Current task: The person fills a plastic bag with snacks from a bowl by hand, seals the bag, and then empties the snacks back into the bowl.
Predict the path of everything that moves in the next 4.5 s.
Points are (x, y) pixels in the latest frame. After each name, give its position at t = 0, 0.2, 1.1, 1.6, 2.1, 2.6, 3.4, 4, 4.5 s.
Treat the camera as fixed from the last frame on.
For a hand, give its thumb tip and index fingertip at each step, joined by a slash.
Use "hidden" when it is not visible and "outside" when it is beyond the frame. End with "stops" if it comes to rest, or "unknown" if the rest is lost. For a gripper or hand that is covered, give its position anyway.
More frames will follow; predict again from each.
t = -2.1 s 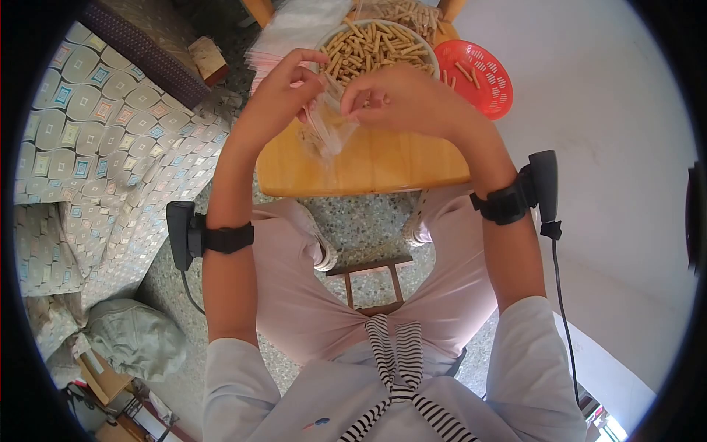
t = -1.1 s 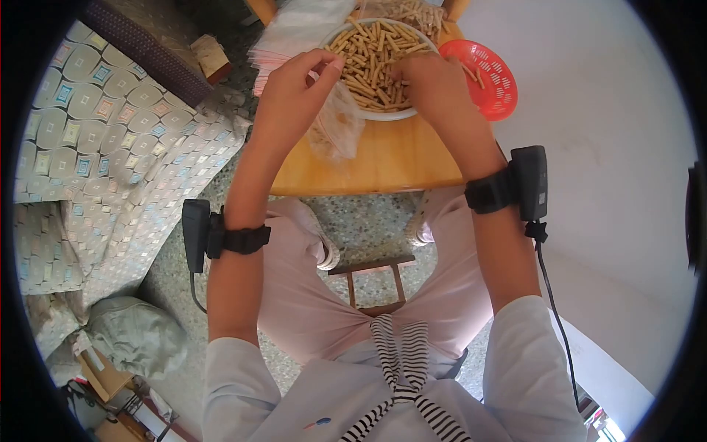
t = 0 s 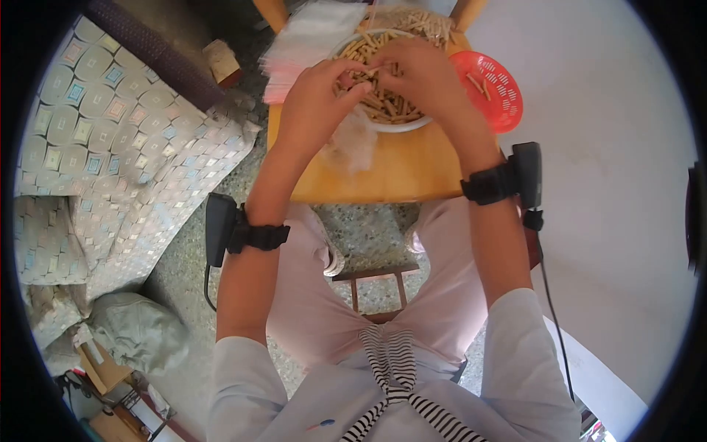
clear zip plastic bag: (353, 139) (351, 135) (356, 137) (356, 136) (359, 140) (346, 141) (349, 124) (351, 120) (354, 129)
tan snack stick: (373, 70) (369, 76) (372, 61) (375, 45) (367, 68) (361, 108) hidden hidden hidden
left hand: (370, 88)/(362, 70) (370, 85)/(363, 66) (365, 66)/(368, 53) (359, 53)/(355, 44) (364, 66)/(366, 52) (347, 98)/(328, 40) (353, 79)/(312, 43) (345, 64)/(336, 40) (370, 66)/(365, 59)
right hand: (386, 76)/(383, 68) (372, 79)/(367, 68) (365, 66)/(370, 54) (375, 52)/(379, 35) (370, 80)/(369, 60) (375, 116)/(376, 107) (381, 87)/(367, 69) (396, 79)/(394, 72) (371, 70)/(371, 48)

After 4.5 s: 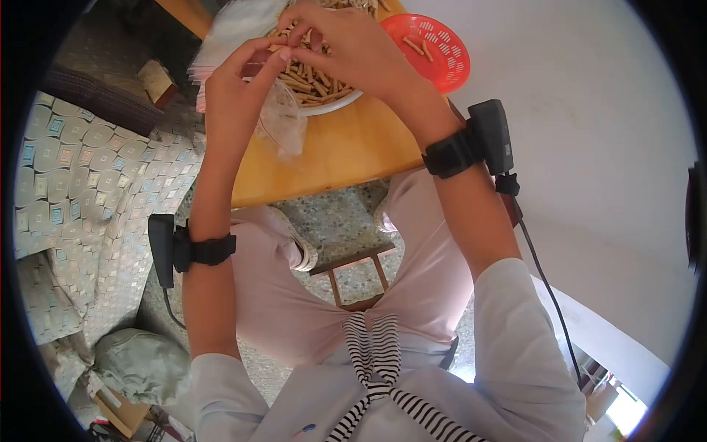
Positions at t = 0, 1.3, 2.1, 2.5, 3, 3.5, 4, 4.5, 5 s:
tan snack stick: (278, 49) (281, 36) (299, 74) hidden hidden hidden hidden hidden hidden
tan snack stick: hidden hidden hidden hidden hidden hidden (306, 40) (286, 36) (301, 38)
left hand: (287, 52)/(284, 46) (277, 46)/(273, 35) (279, 77)/(250, 35) (274, 94)/(271, 54) (265, 61)/(261, 66) (267, 64)/(267, 57) (288, 65)/(282, 45) (275, 55)/(271, 42) (303, 65)/(290, 39)
right hand: (288, 56)/(284, 34) (298, 40)/(299, 27) (319, 66)/(316, 56) (294, 118)/(292, 108) (342, 66)/(334, 44) (352, 58)/(346, 42) (309, 52)/(309, 39) (300, 41)/(302, 28) (301, 55)/(299, 39)

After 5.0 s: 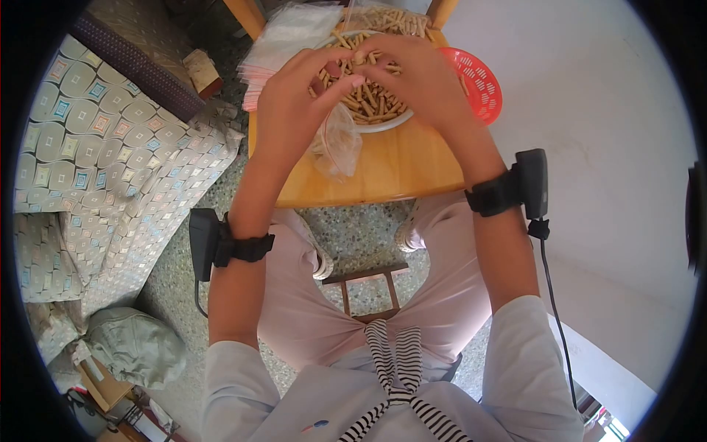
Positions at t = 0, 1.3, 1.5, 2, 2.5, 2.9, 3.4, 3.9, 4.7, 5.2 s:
clear zip plastic bag: (339, 141) (328, 141) (332, 144) (332, 143) (333, 146) (336, 145) (335, 143) (332, 144) (326, 136) (320, 124)
tan snack stick: hidden hidden hidden (357, 68) (358, 76) (363, 73) (338, 58) (346, 69) hidden hidden
left hand: (360, 83)/(349, 57) (346, 81)/(347, 72) (348, 87)/(348, 77) (360, 82)/(353, 52) (358, 84)/(353, 73) (359, 80)/(361, 68) (342, 66)/(339, 53) (350, 79)/(343, 67) (324, 109)/(325, 80) (315, 86)/(322, 61)
right hand: (358, 73)/(357, 58) (389, 93)/(385, 72) (396, 88)/(391, 69) (366, 76)/(372, 68) (357, 84)/(356, 68) (352, 86)/(354, 69) (345, 72)/(347, 56) (351, 76)/(343, 59) (353, 130)/(345, 122) (352, 110)/(334, 101)

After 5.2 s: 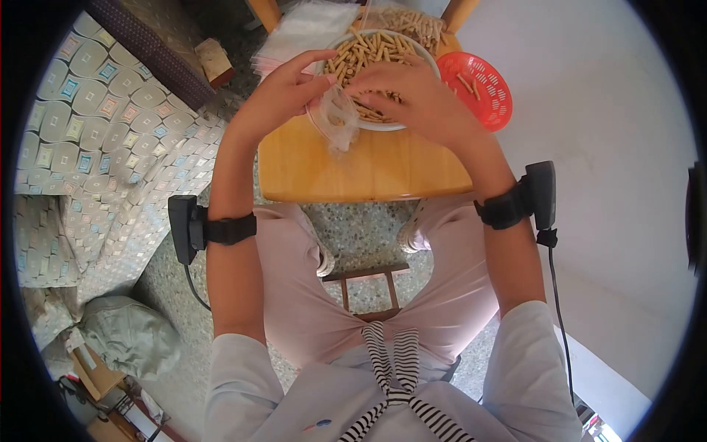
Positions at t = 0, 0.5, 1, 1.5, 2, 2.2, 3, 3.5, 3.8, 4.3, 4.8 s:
clear zip plastic bag: (335, 119) (332, 112) (347, 122) (336, 112) (335, 112) (334, 113) (340, 116) (339, 106) (326, 98) (334, 116) (331, 120)
tan snack stick: hidden hidden hidden hidden hidden hidden hidden (363, 44) (362, 44) (368, 61) (371, 44)
left hand: (333, 81)/(340, 57) (338, 64)/(349, 44) (340, 77)/(347, 59) (341, 68)/(338, 53) (330, 63)/(332, 54) (332, 63)/(333, 53) (363, 66)/(361, 44) (353, 57)/(350, 45) (348, 53)/(344, 42) (366, 69)/(363, 55) (354, 54)/(350, 43)
right hand: (369, 107)/(351, 97) (350, 125)/(358, 117) (394, 95)/(387, 88) (383, 102)/(383, 93) (375, 114)/(375, 104) (377, 114)/(375, 102) (380, 47)/(373, 37) (382, 55)/(374, 34) (380, 52)/(381, 40) (366, 69)/(370, 58) (388, 47)/(393, 38)

